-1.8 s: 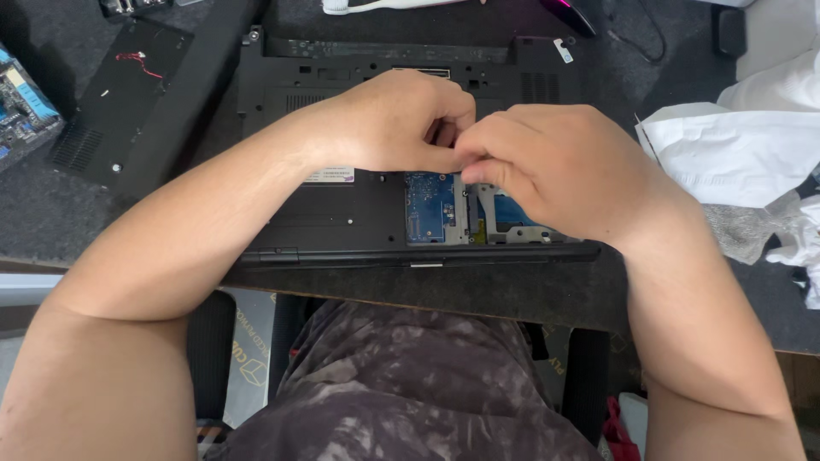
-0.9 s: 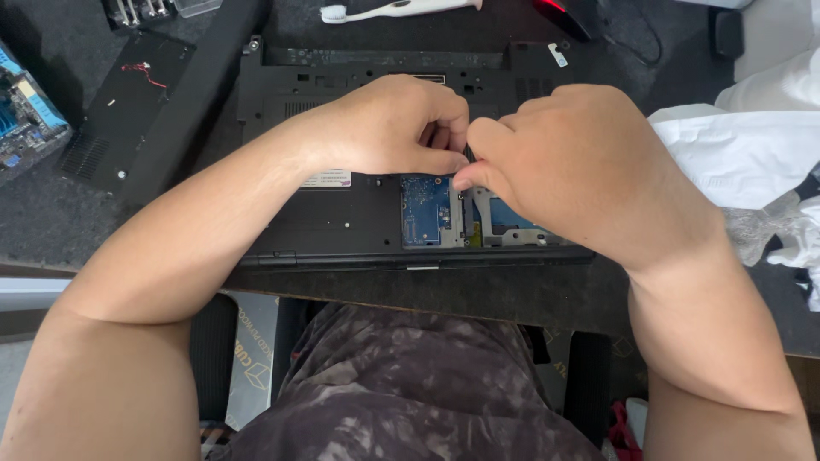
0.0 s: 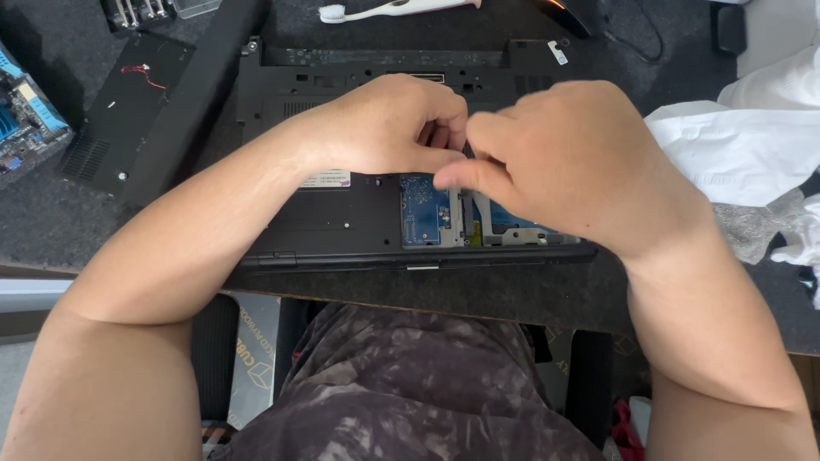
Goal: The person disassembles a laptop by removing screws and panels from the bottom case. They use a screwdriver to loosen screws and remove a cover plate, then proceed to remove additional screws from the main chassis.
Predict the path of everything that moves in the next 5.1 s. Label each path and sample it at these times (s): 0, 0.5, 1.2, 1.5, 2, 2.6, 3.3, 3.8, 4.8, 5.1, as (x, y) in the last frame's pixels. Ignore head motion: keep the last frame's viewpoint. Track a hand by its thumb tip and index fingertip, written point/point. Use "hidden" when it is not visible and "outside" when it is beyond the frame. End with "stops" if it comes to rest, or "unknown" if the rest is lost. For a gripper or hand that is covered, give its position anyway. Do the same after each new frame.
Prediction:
left hand: (467, 171)/(442, 160) (461, 169)/(445, 160) (461, 167)/(446, 160) (454, 160)/(436, 160) (468, 169)/(439, 157) (467, 172)/(442, 160) (454, 168)/(428, 157) stops
right hand: (441, 178)/(511, 169) (455, 179)/(522, 176) (458, 176)/(517, 169) (450, 183)/(475, 164) (440, 184)/(490, 164) (443, 185)/(521, 170) (489, 165)/(473, 172) (485, 165)/(484, 176) (496, 175)/(468, 173) (481, 176)/(464, 154)

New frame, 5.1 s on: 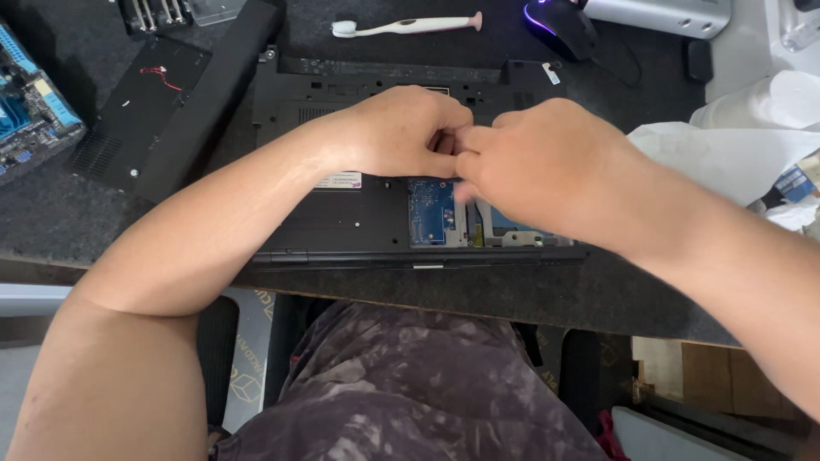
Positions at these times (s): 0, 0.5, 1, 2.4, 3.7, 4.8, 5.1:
small silver precision screwdriver: hidden hidden hidden (554, 79) (545, 83) (539, 70) (539, 85)
left hand: (461, 169)/(440, 160) (436, 160)/(443, 163) (462, 164)/(450, 163) outside (226, 2)/outside (455, 39)/(464, 44) (478, 66)/(481, 69)
right hand: (488, 179)/(472, 159) (497, 178)/(454, 174) (514, 176)/(475, 165) (562, 81)/(553, 71) (546, 82)/(540, 67) (577, 70)/(554, 65) (571, 89)/(556, 86)

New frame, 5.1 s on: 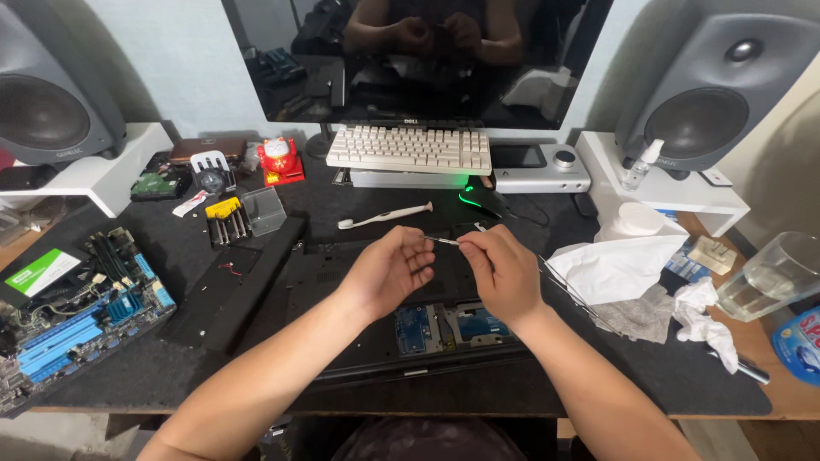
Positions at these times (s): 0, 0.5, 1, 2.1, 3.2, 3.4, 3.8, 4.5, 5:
small silver precision screwdriver: (450, 242) (446, 251) (441, 253) (430, 259) (445, 270) (449, 270) (455, 272) (468, 340) (463, 338)
left hand: (419, 238)/(422, 239) (412, 246)/(415, 249) (407, 249)/(408, 249) (403, 248)/(404, 249) (420, 255)/(426, 255) (418, 254)/(427, 253) (419, 257)/(432, 256) (423, 265)/(431, 264) (424, 266)/(432, 266)
right hand: (466, 241)/(460, 241) (463, 248)/(459, 248) (456, 252)/(456, 253) (439, 266)/(440, 260) (447, 276)/(429, 252) (449, 276)/(434, 251) (458, 277)/(438, 254) (474, 339)/(447, 337) (467, 339)/(443, 336)

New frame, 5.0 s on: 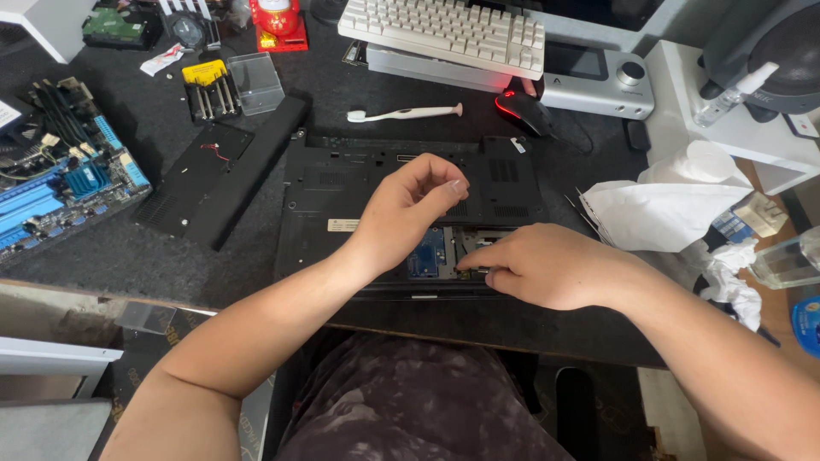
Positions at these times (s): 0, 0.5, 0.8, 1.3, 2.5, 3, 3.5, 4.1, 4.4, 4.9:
small silver precision screwdriver: (483, 270) (480, 269) (480, 266) hidden (492, 265) (514, 282) (510, 273) stops
left hand: (457, 183)/(466, 185) (459, 185)/(466, 187) (460, 183)/(466, 187) (461, 184)/(467, 188) (446, 293)/(444, 265) stops
right hand: (489, 273)/(459, 264) (482, 267)/(478, 280) (481, 265)/(473, 276) (480, 264)/(472, 266) (501, 265)/(486, 260) (497, 286)/(493, 265) (498, 266)/(488, 268) (493, 264)/(482, 266) stops

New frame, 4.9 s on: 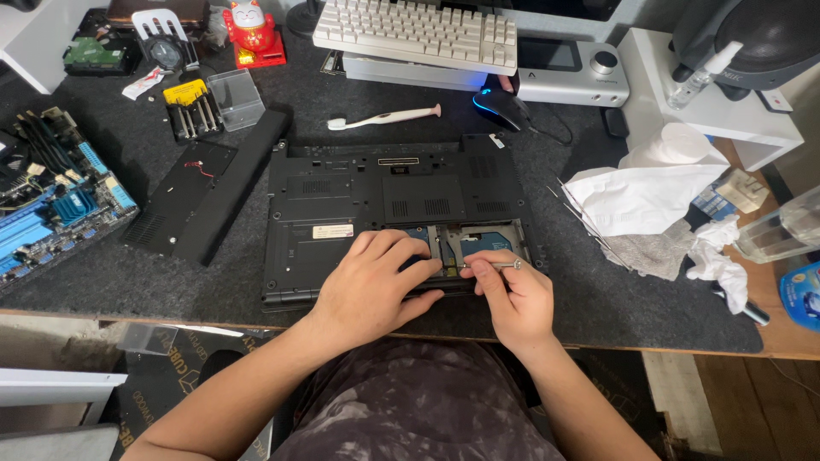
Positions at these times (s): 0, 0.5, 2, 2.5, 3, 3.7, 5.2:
small silver precision screwdriver: (491, 265) (490, 266) (489, 269) (489, 268) (489, 268) (490, 271) (461, 237)
right hand: (479, 260)/(467, 260) (478, 260)/(467, 262) (476, 262)/(466, 263) (475, 263)/(465, 264) (475, 262)/(465, 263) (475, 262)/(466, 263) (446, 237)/(459, 257)

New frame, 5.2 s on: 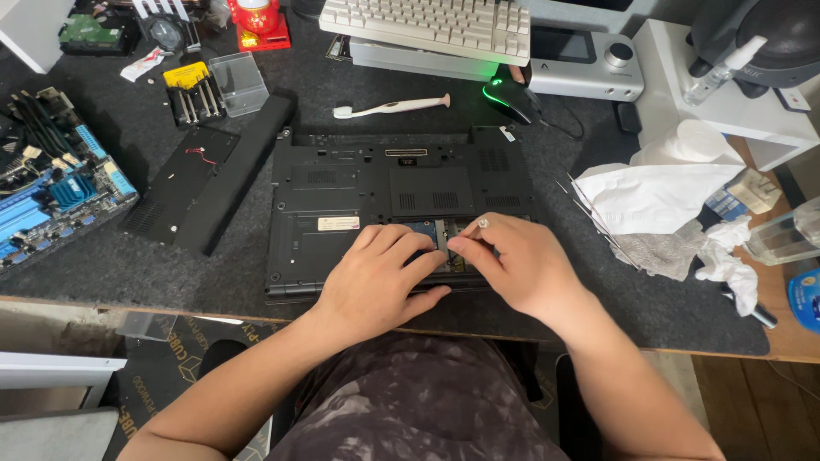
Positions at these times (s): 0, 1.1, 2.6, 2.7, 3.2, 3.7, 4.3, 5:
left hand: (439, 288)/(439, 260) (450, 258)/(445, 254) (362, 170)/(361, 165) stops
right hand: (456, 232)/(469, 252) (441, 232)/(446, 204) (449, 253)/(453, 235) (449, 251)/(463, 238) (451, 258)/(458, 246) (446, 258)/(463, 250) (441, 257)/(457, 248) (454, 266)/(463, 259)

